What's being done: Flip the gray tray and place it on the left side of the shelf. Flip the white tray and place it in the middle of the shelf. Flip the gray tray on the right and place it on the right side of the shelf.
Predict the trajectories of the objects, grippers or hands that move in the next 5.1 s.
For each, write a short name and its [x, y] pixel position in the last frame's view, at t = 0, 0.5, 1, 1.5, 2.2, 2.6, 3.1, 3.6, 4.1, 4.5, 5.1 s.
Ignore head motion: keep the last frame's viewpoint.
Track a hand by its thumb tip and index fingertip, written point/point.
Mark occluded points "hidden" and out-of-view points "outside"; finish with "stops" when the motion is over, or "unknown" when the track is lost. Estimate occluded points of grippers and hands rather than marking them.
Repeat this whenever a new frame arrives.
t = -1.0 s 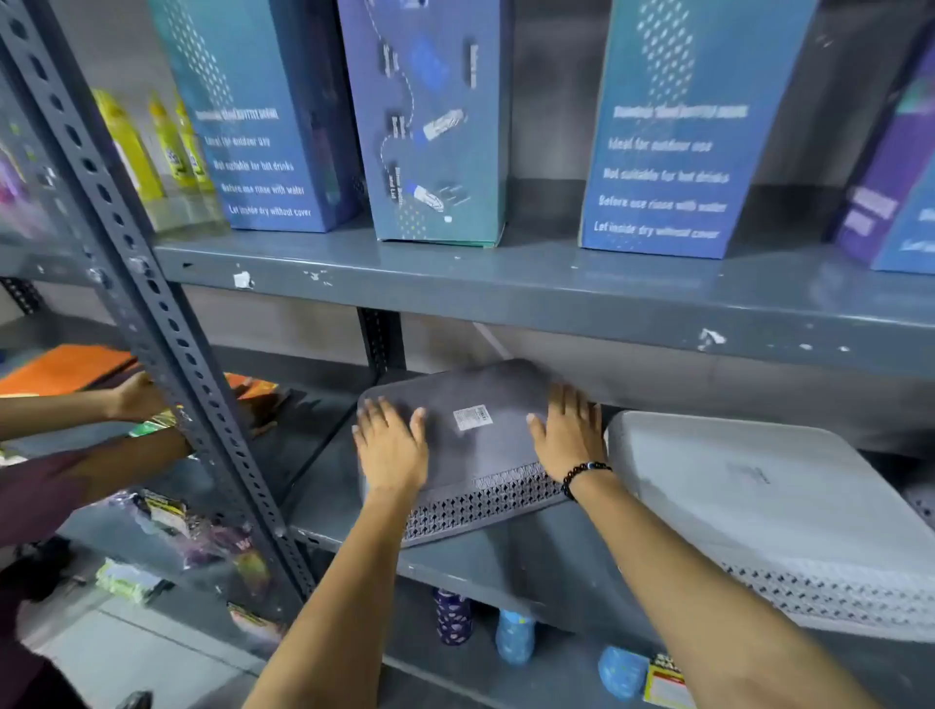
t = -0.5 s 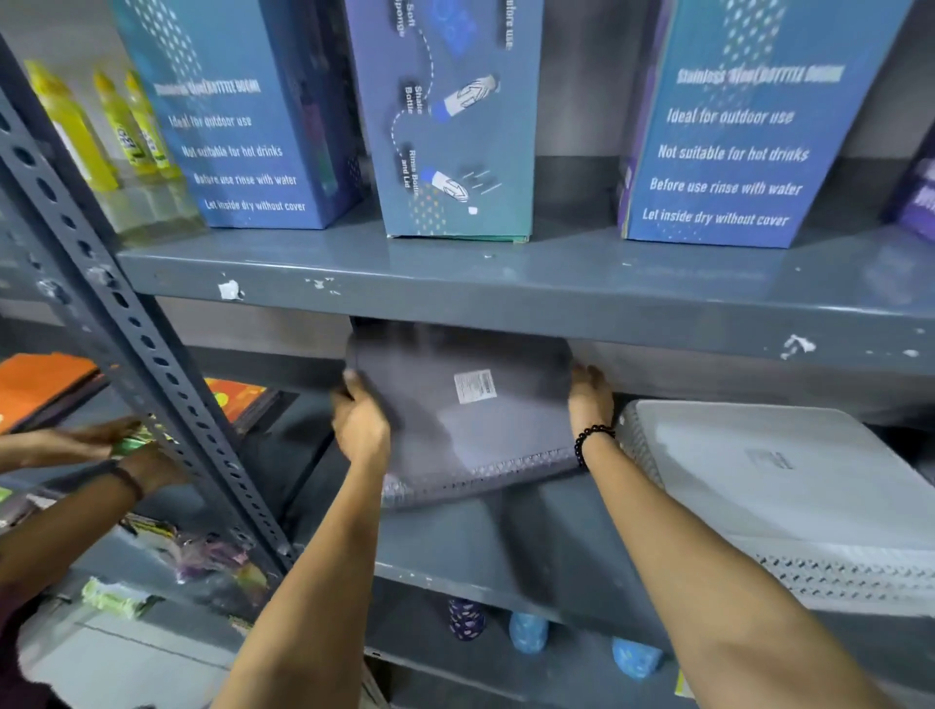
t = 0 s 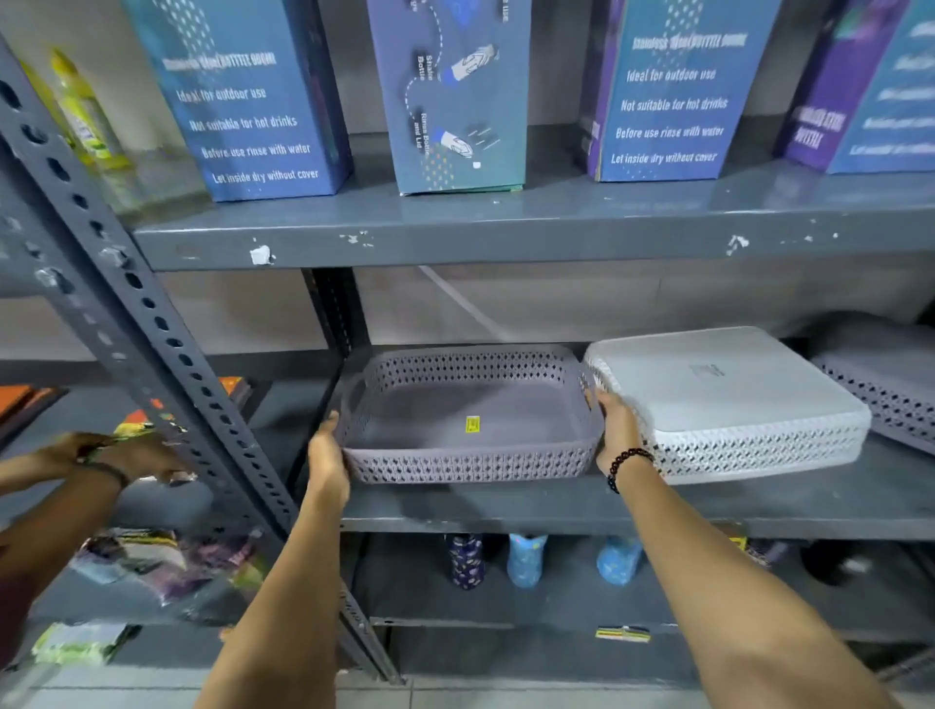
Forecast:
gray perforated plastic tray: [467, 420] [470, 429] [401, 430] stops
white perforated plastic tray: [723, 399] [723, 399] [723, 399] [709, 407] [724, 407] [699, 421] [704, 420] [656, 421] stops
gray perforated plastic tray: [884, 377] [884, 377] [884, 377] [884, 377] [884, 377] [884, 377] [884, 377] outside outside outside outside
left hand: [336, 412]/[359, 417] [342, 435]/[358, 431] [559, 351]/[559, 357] [630, 358]/[602, 384] [605, 369]/[607, 389] [612, 434]/[639, 445] [666, 374]/[649, 383] [917, 317]/[880, 329] [880, 315]/[830, 335] [876, 308]/[875, 333] [862, 402]/[852, 402]
right hand: [591, 393]/[575, 385] [591, 416]/[574, 427] [710, 360]/[709, 354] [824, 369]/[826, 386] [895, 371]/[863, 381] [846, 418]/[829, 426] [913, 397]/[890, 406] outside outside outside outside

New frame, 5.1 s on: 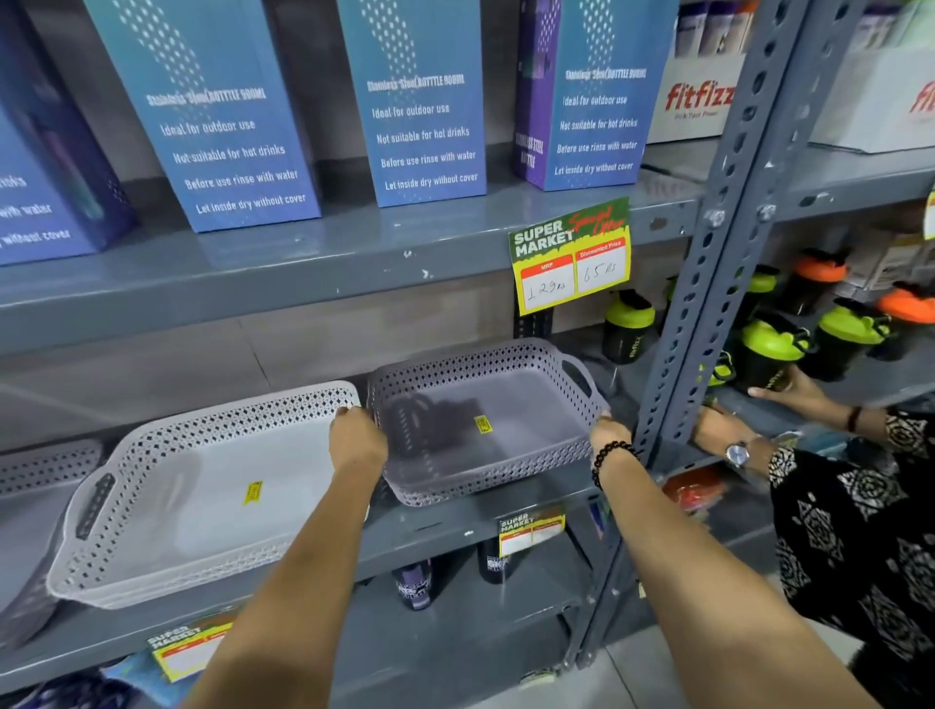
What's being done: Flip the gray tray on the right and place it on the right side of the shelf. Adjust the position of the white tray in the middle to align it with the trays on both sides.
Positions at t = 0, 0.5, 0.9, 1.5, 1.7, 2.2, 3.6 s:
white perforated plastic tray: [219, 494] [219, 494] [262, 481] [269, 485] stops
left hand: [364, 438]/[369, 436] [292, 412]/[279, 409] [103, 474]/[78, 464] [71, 516]/[77, 465] [67, 522]/[78, 466] [63, 530]/[77, 475] [68, 524]/[84, 469]
right hand: [609, 417]/[604, 438] [523, 407]/[552, 386] [356, 422]/[373, 401] [358, 443]/[362, 409] [367, 454]/[364, 414] [367, 459]/[367, 416] [378, 464]/[369, 409]

